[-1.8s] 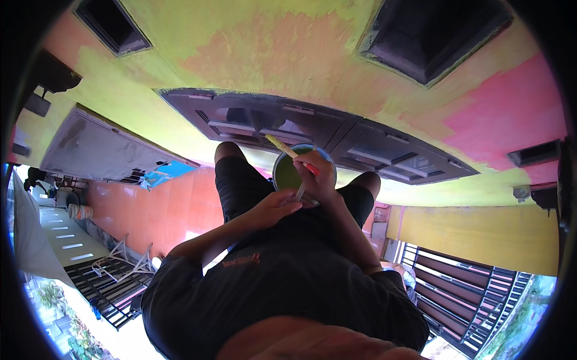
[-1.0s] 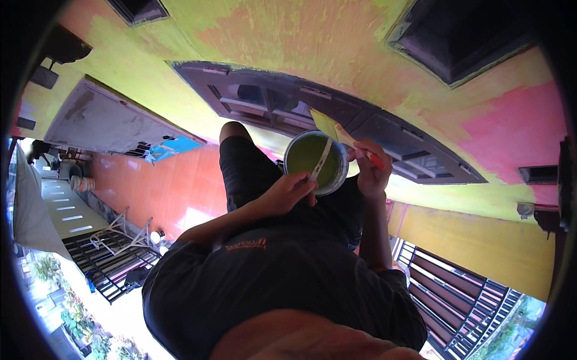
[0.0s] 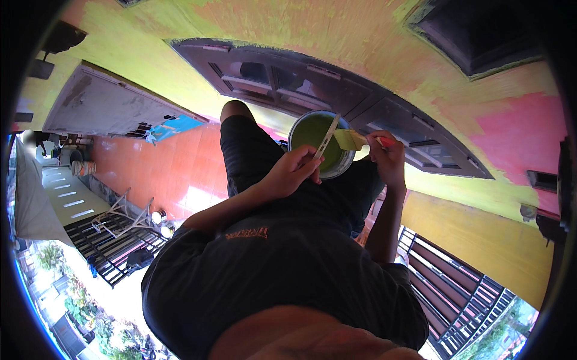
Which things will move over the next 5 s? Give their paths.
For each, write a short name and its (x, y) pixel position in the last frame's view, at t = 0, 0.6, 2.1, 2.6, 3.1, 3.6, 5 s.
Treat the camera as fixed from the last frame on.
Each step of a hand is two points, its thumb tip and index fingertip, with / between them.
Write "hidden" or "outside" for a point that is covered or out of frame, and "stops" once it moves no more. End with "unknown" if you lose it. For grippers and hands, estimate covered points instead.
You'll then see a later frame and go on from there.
paintbrush with red-tipped handle: (361, 140) (329, 144) (340, 140) (329, 143) (332, 142) (348, 137) (519, 146)
left hand: (318, 162)/(320, 163) (315, 164)/(319, 163) (302, 149)/(306, 154) (310, 140)/(312, 143) (317, 130)/(321, 135) (315, 132)/(316, 137) (314, 133)/(319, 140)
right hand: (369, 139)/(368, 139) (331, 148)/(332, 142) (344, 139)/(345, 136) (331, 139)/(332, 136) (334, 138)/(335, 135) (367, 134)/(358, 135) (508, 165)/(522, 158)

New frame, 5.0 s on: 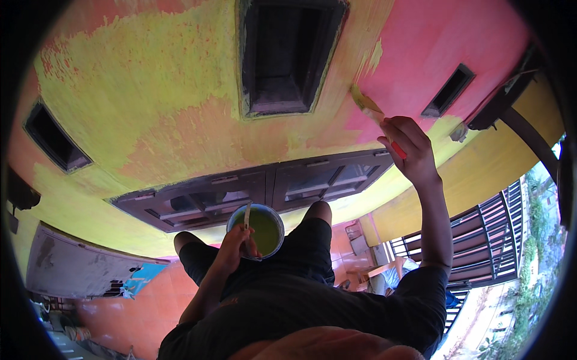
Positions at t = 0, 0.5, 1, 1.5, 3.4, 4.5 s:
paintbrush with red-tipped handle: (377, 117) (399, 67) (412, 49) (347, 148) hidden (417, 17)
right hand: (381, 137)/(384, 122) (404, 94)/(405, 77) (423, 68)/(426, 56) (352, 165)/(351, 152) unknown

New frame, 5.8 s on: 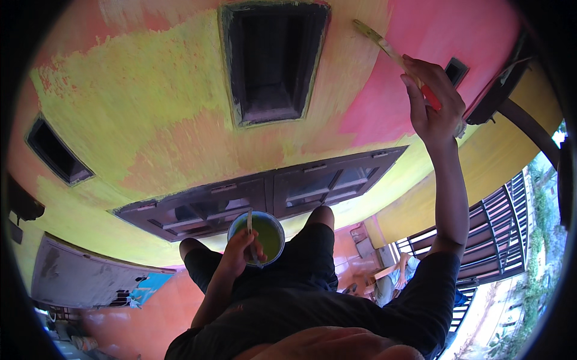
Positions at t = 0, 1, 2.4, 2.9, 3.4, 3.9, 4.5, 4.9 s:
paintbrush with red-tipped handle: (393, 55) (384, 87) (393, 122) (361, 132) (316, 127) (312, 131) (428, 71) (352, 136)
right hand: (403, 75)/(408, 64) (397, 95)/(398, 89) (419, 126)/(408, 121) (388, 134)/(378, 132) (330, 134)/(329, 127) (317, 135)/(321, 133) (442, 87)/(443, 76) (359, 156)/(360, 144)

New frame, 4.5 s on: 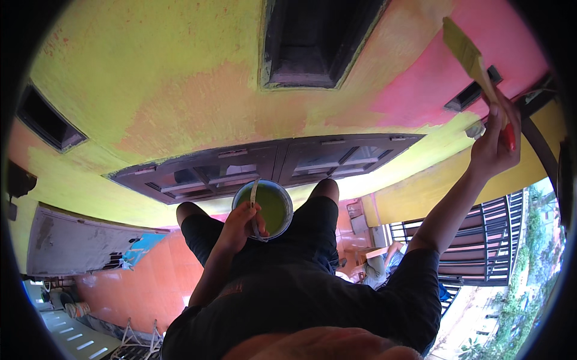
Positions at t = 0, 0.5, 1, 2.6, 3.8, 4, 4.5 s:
paintbrush with red-tipped handle: (481, 76) (387, 118) hidden hidden (467, 0) (430, 57) hidden
right hand: (491, 97)/(494, 87) (390, 140)/(396, 128) unknown

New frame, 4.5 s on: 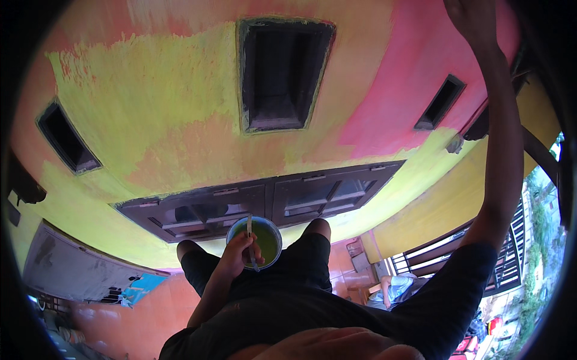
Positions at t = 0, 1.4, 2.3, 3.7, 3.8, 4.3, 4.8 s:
paintbrush with red-tipped handle: hidden (344, 169) (327, 192) (263, 233) (261, 232) (255, 237) (255, 237)
left hand: (248, 238)/(253, 238) (247, 242)/(253, 243) (245, 242)/(252, 245) (230, 247)/(238, 248) stops

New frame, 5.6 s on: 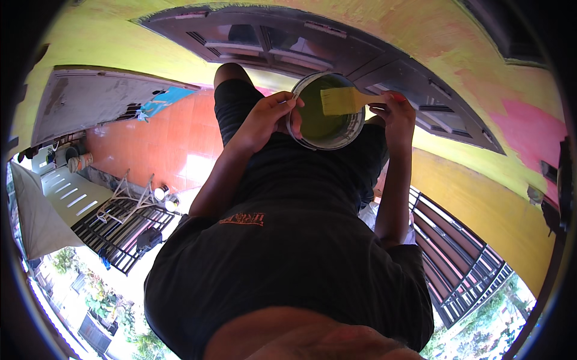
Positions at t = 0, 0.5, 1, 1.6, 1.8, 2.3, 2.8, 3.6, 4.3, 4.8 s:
paintbrush with red-tipped handle: (359, 100) (358, 100) (351, 103) (354, 106) (350, 108) (349, 107) (364, 102) (395, 97) hidden hidden
right hand: (388, 94)/(383, 91) (386, 98)/(382, 95) (374, 100)/(372, 96) (369, 108)/(370, 102) (358, 108)/(361, 102) (370, 104)/(370, 101) (392, 104)/(387, 99) (417, 107)/(411, 101) unknown

